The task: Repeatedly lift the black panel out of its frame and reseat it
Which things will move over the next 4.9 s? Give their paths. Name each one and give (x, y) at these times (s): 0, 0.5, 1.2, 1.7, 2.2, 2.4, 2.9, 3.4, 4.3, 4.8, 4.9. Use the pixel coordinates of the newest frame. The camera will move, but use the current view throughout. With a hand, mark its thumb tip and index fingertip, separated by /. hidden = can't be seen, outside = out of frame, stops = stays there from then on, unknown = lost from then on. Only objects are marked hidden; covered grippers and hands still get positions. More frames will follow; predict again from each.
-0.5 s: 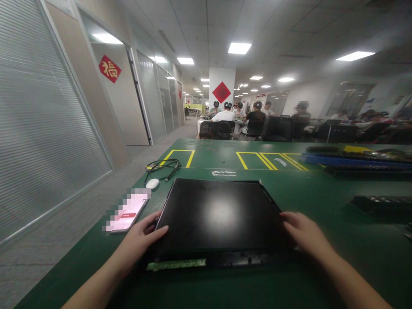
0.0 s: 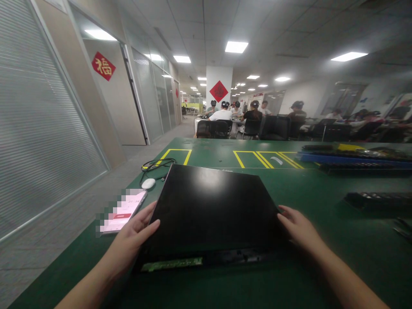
flat black display panel: (214, 206) (221, 196) hidden hidden (307, 195) (305, 195) (306, 196) (306, 195) (304, 194) (285, 188) (281, 187)
left hand: (162, 217)/(161, 199) (153, 212)/(156, 195) (167, 232)/(171, 214) (166, 236)/(172, 221) (165, 236)/(172, 223) (164, 237)/(172, 223) (165, 236)/(172, 223) (165, 237)/(174, 224) (164, 237)/(172, 224) (163, 225)/(169, 214) (159, 218)/(167, 209)
right hand: (279, 213)/(277, 208) (298, 204)/(281, 201) unknown

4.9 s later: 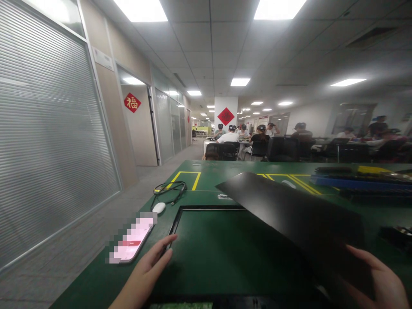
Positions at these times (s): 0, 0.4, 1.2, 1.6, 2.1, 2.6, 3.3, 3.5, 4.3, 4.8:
flat black display panel: (297, 216) (253, 237) (226, 243) (218, 238) (218, 238) (218, 235) (224, 241) (224, 241) stops
left hand: (169, 248)/(177, 237) (152, 236)/(172, 230) (153, 246)/(157, 229) (149, 245)/(154, 222) (158, 245)/(163, 222) (164, 244)/(170, 224) (172, 250)/(175, 229) (173, 251)/(176, 231) stops
right hand: (339, 250)/(343, 245) (332, 253)/(333, 250) (303, 253)/(284, 240) (302, 248)/(291, 236) (300, 248)/(296, 233) (302, 247)/(294, 235) (304, 247)/(298, 237) (303, 247)/(298, 237) (299, 250)/(295, 242) (298, 251)/(294, 244)

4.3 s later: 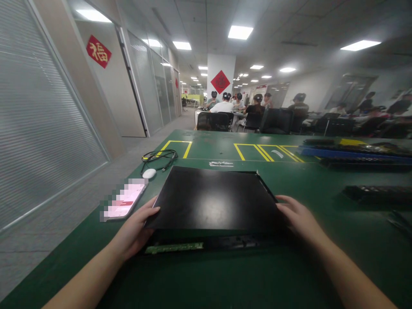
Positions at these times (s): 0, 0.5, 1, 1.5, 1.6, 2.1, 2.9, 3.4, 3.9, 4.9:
left hand: (165, 209)/(167, 191) (166, 207)/(168, 192) (168, 207)/(169, 193) (166, 207)/(167, 191) (166, 207)/(166, 191) (165, 210)/(166, 192) (166, 206)/(167, 191) (163, 207)/(166, 194) (166, 213)/(166, 202) (165, 215)/(165, 204)
right hand: (277, 204)/(274, 199) (276, 205)/(273, 200) (276, 207)/(273, 203) (278, 207)/(274, 203) (278, 207)/(273, 203) (282, 206)/(278, 203) (278, 212)/(274, 204) (280, 212)/(274, 205) stops

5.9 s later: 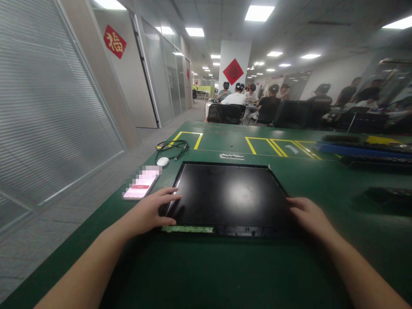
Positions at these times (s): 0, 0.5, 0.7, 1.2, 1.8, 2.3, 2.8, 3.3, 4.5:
left hand: (174, 220)/(183, 198) (175, 220)/(185, 203) (175, 220)/(186, 204) (174, 220)/(181, 193) (174, 219)/(182, 188) (177, 215)/(181, 193) (169, 199)/(177, 192) (168, 200)/(177, 193) (180, 217)/(184, 195)

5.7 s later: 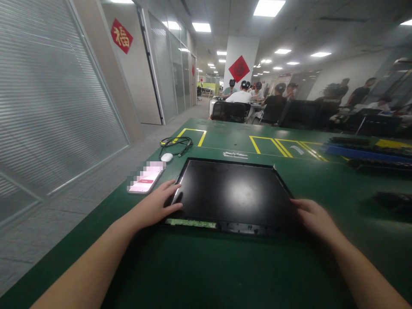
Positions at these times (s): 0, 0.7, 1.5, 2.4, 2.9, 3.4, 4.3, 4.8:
left hand: (181, 205)/(181, 186) (174, 192)/(181, 188) (176, 191)/(176, 180) (183, 193)/(178, 177) (181, 195)/(179, 178) (178, 191)/(179, 175) (178, 192)/(181, 175) (179, 189)/(180, 170)

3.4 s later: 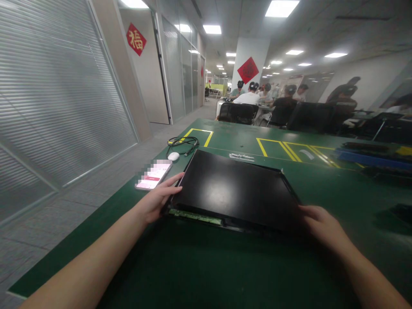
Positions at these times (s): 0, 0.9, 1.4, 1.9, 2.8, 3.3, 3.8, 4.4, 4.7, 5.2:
flat black display panel: (236, 186) (236, 187) (236, 186) (239, 184) (260, 197) (305, 196) (347, 194) (350, 196) (347, 195) hidden
left hand: (184, 190)/(185, 174) (184, 191)/(187, 174) (184, 188)/(187, 169) (184, 189)/(187, 168) (180, 185)/(187, 170) (190, 193)/(192, 179) (193, 207)/(199, 195) stops
right hand: (306, 215)/(297, 208) (305, 215)/(296, 209) (305, 215)/(297, 208) (303, 206)/(302, 202) (328, 212)/(326, 207) (351, 221)/(362, 214) (381, 219)/(398, 217) (369, 219)/(384, 217) (368, 218)/(383, 216) unknown

